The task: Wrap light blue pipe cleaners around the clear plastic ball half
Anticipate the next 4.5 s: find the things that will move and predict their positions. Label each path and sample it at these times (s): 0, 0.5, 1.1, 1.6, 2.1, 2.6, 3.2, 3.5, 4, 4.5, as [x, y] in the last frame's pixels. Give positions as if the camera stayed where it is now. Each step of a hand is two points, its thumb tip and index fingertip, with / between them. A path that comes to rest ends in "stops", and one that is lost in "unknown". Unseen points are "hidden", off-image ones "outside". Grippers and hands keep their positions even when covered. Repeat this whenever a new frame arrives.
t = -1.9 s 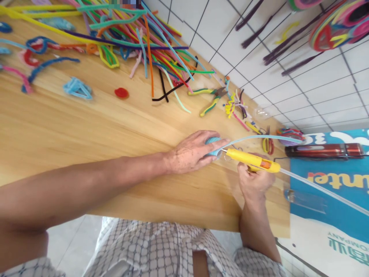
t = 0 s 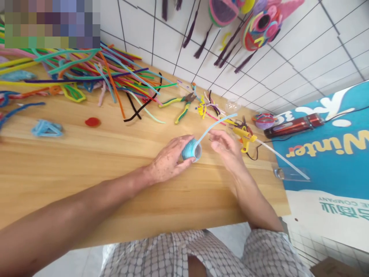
left hand: [193, 160]/[195, 139] [193, 160]/[198, 139] [193, 161]/[198, 141] stops
right hand: [209, 143]/[208, 134] [198, 144]/[202, 143] [196, 145]/[201, 146] [195, 146]/[200, 146] stops

